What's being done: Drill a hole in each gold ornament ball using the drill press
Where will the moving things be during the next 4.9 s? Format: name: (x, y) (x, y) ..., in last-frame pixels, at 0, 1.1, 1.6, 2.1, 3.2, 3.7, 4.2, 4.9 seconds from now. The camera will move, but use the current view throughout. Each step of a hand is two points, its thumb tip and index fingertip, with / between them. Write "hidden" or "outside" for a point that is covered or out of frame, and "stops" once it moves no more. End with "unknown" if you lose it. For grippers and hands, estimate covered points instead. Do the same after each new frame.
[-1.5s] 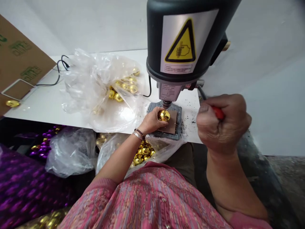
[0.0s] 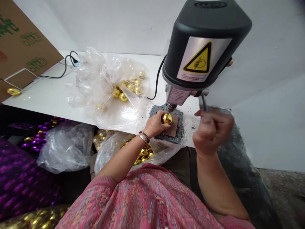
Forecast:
gold ornament ball: (167, 120) (144, 144) (140, 149) hidden hidden hidden hidden hidden
gold ornament ball: hidden hidden hidden (119, 91) (157, 118) (163, 118) (165, 119) (166, 118)
drill press lever with red handle: (205, 113) hidden hidden hidden (227, 104) (227, 94) (212, 116) (202, 114)
left hand: (168, 125)/(166, 114) (146, 153)/(144, 136) (143, 156)/(141, 138) (126, 100)/(126, 94) (162, 121)/(161, 114) (165, 123)/(166, 112) (168, 124)/(169, 116) (168, 124)/(168, 116)

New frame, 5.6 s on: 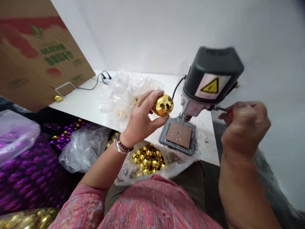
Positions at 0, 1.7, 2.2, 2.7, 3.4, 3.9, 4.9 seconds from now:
gold ornament ball: (163, 105) (145, 149) hidden hidden hidden hidden hidden
gold ornament ball: hidden hidden (135, 99) (154, 119) (175, 127) (179, 130) (180, 130)
drill press lever with red handle: (226, 113) hidden hidden (228, 120) (236, 89) (236, 90) (216, 125)
left hand: (165, 117)/(163, 95) (141, 126)/(143, 122) (139, 104)/(137, 100) (156, 119)/(155, 117) (179, 132)/(174, 124) (180, 137)/(181, 126) (181, 137)/(182, 128)

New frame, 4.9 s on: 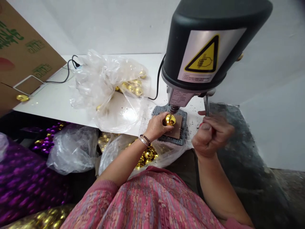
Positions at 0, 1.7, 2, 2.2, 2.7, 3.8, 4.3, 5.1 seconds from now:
gold ornament ball: hidden hidden hidden (105, 107) (143, 116) (167, 120) (169, 119) (170, 120)
drill press lever with red handle: (208, 116) hidden hidden (224, 104) (224, 101) (233, 66) (234, 66) (216, 117)

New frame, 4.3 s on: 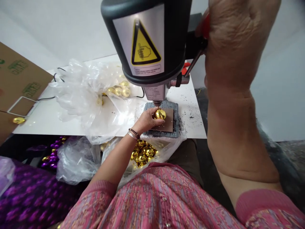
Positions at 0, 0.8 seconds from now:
drill press lever with red handle: (199, 50) (194, 106)
left hand: (163, 121)/(163, 110) (164, 121)/(163, 116)
right hand: outside/(220, 10) (188, 111)/(185, 109)

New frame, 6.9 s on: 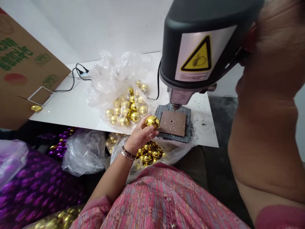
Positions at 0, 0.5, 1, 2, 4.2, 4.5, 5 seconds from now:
gold ornament ball: (152, 122) (167, 117) (171, 118) (174, 118) hidden hidden hidden
gold ornament ball: hidden hidden hidden hidden (133, 115) (129, 113) (164, 117)
drill press lever with red handle: (239, 56) (234, 57) (234, 57) (224, 112) (229, 92) (228, 93) (231, 84)
left hand: (157, 126)/(154, 116) (173, 121)/(167, 115) (173, 125)/(173, 112) (173, 125)/(175, 113) (141, 121)/(139, 115) (125, 111)/(134, 111) (169, 122)/(165, 114)
right hand: outside/(260, 36) outside/(277, 17) outside/(259, 26) (217, 113)/(214, 115) (250, 78)/(241, 93) (249, 81)/(236, 95) (257, 47)/(253, 72)

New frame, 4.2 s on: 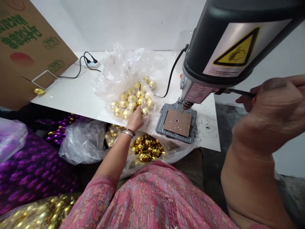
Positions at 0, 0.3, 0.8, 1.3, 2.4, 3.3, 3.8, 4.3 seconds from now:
gold ornament ball: (138, 109) (136, 107) (170, 115) (175, 117) (179, 118) hidden hidden hidden
drill press lever with red handle: (248, 95) (247, 95) (255, 86) (258, 85) (230, 116) hidden hidden (255, 83)
left hand: (146, 117)/(144, 110) (133, 104)/(141, 106) (175, 121)/(171, 112) (176, 123)/(177, 111) (179, 125)/(181, 116) (144, 112)/(147, 110) (147, 109)/(149, 104) (159, 120)/(158, 112)
right hand: (275, 82)/(261, 96) (274, 84)/(256, 98) (293, 49)/(282, 75) (303, 57)/(297, 75) (222, 119)/(218, 121) unknown

